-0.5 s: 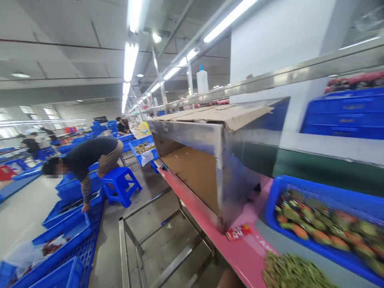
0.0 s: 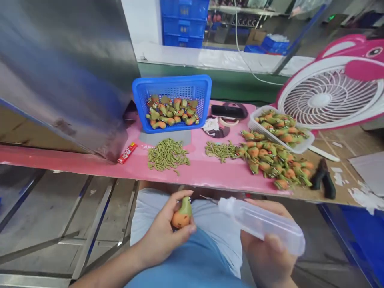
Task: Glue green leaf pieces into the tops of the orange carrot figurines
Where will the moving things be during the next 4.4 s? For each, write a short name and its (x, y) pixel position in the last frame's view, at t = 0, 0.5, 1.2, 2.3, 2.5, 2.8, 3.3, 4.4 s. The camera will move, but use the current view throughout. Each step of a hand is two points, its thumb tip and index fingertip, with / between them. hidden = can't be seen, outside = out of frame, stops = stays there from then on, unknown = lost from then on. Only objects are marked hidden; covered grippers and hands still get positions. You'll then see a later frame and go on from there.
orange and green carrot figurine: (182, 214) (183, 218) (183, 218) (182, 219) (182, 219) (182, 219) (182, 216) (162, 211)
clear plastic glue bottle: hidden (243, 253) (233, 244) (228, 237) (226, 236) (225, 234) (222, 232) (227, 165)
left hand: (196, 227)/(191, 194) (190, 229)/(195, 201) (190, 230)/(194, 202) (190, 228)/(193, 202) (190, 228)/(193, 202) (190, 230)/(193, 202) (187, 226)/(192, 200) (170, 217)/(171, 195)

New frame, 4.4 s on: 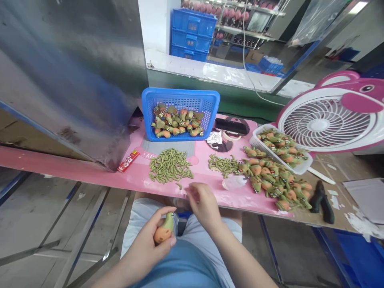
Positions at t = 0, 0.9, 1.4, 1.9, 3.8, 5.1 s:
orange and green carrot figurine: (164, 230) (183, 235) (187, 239) (189, 239) (190, 228) (190, 228)
clear plastic glue bottle: (235, 182) (235, 182) (235, 182) (235, 182) (272, 276) (249, 282)
curved green leaf piece: (179, 186) (195, 255) (194, 254) (194, 252) (193, 214) (195, 217)
left hand: (174, 239)/(174, 211) (186, 245)/(195, 215) (189, 253)/(201, 221) (189, 253)/(201, 224) (187, 211)/(191, 223) (189, 214)/(190, 225)
right hand: (192, 193)/(191, 189) (193, 262)/(198, 264) (192, 259)/(197, 261) (191, 258)/(198, 262) outside/(257, 240) outside/(236, 254)

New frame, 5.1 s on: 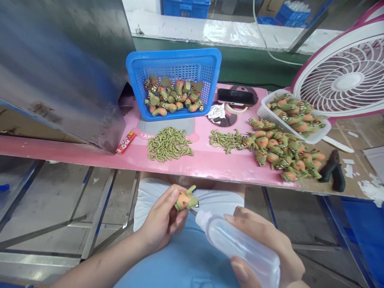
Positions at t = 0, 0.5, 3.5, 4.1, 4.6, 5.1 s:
orange and green carrot figurine: (185, 200) (185, 200) (182, 191) (199, 197) (197, 199) (196, 198)
clear plastic glue bottle: (239, 244) (239, 244) (212, 148) stops
curved green leaf piece: (191, 190) (190, 189) (185, 179) hidden hidden hidden
left hand: (183, 187)/(187, 197) (182, 187)/(187, 198) (183, 176)/(186, 184) (203, 180)/(200, 195) (195, 176)/(196, 200) (186, 180)/(193, 201)
right hand: (236, 255)/(227, 219) (237, 254)/(230, 221) (238, 143)/(233, 143) (210, 190)/(207, 192) (209, 191)/(203, 195) (207, 193)/(201, 194)

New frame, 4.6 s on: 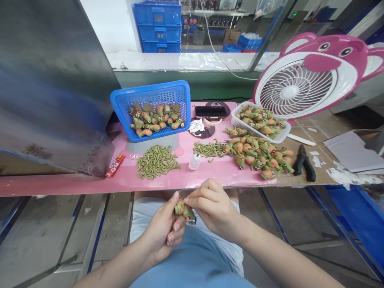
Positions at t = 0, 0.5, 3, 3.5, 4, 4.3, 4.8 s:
clear plastic glue bottle: (194, 162) (194, 162) (194, 162) (194, 163) (193, 162) (207, 167) (235, 201)
orange and green carrot figurine: hidden hidden hidden hidden (144, 136) (163, 168) (181, 212)
right hand: (192, 201)/(187, 206) (191, 203)/(185, 205) (229, 168)/(232, 160) (189, 165)/(192, 160) (188, 165)/(191, 159) (202, 170)/(207, 161) (231, 208)/(229, 189)

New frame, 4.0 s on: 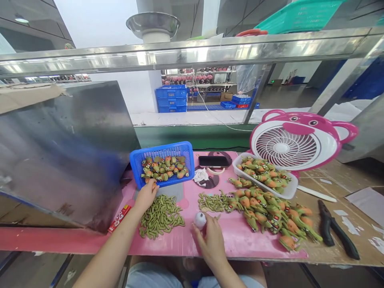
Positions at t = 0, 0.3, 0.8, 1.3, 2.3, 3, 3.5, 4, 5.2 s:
clear plastic glue bottle: (200, 221) (214, 230) outside outside outside outside outside outside (232, 232)
orange and green carrot figurine: (154, 185) (169, 226) outside outside outside outside outside outside (136, 281)
left hand: (157, 186)/(157, 183) (171, 224)/(166, 208) (180, 284)/(185, 285) outside outside outside outside outside (125, 269)/(136, 270)
right hand: (195, 223)/(198, 215) (209, 232)/(214, 220) outside/(237, 268) outside outside unknown

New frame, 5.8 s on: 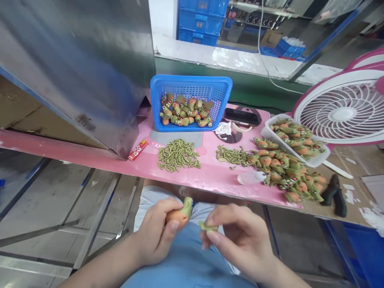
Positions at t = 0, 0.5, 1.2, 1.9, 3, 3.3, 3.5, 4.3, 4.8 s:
orange and green carrot figurine: (181, 214) (197, 220) (201, 217) (205, 228) (212, 238) (206, 220) (203, 217) (205, 225) (207, 224)
curved green leaf piece: (208, 227) (208, 239) (209, 235) (214, 244) (217, 261) (206, 228) (200, 207) (210, 215) hidden
left hand: (175, 222)/(183, 206) (199, 235)/(209, 228) (203, 237)/(214, 228) (206, 240)/(221, 229) (223, 276)/(204, 247) (208, 232)/(198, 228) (200, 204)/(200, 220) (205, 211)/(203, 231) (208, 208)/(201, 231)
right hand: (211, 227)/(214, 231) (209, 242)/(213, 247) (210, 235)/(214, 247) (232, 224)/(213, 209) (233, 249)/(214, 235) (223, 223)/(207, 204) (216, 209)/(205, 195) (212, 204)/(211, 212) (211, 209)/(218, 225)

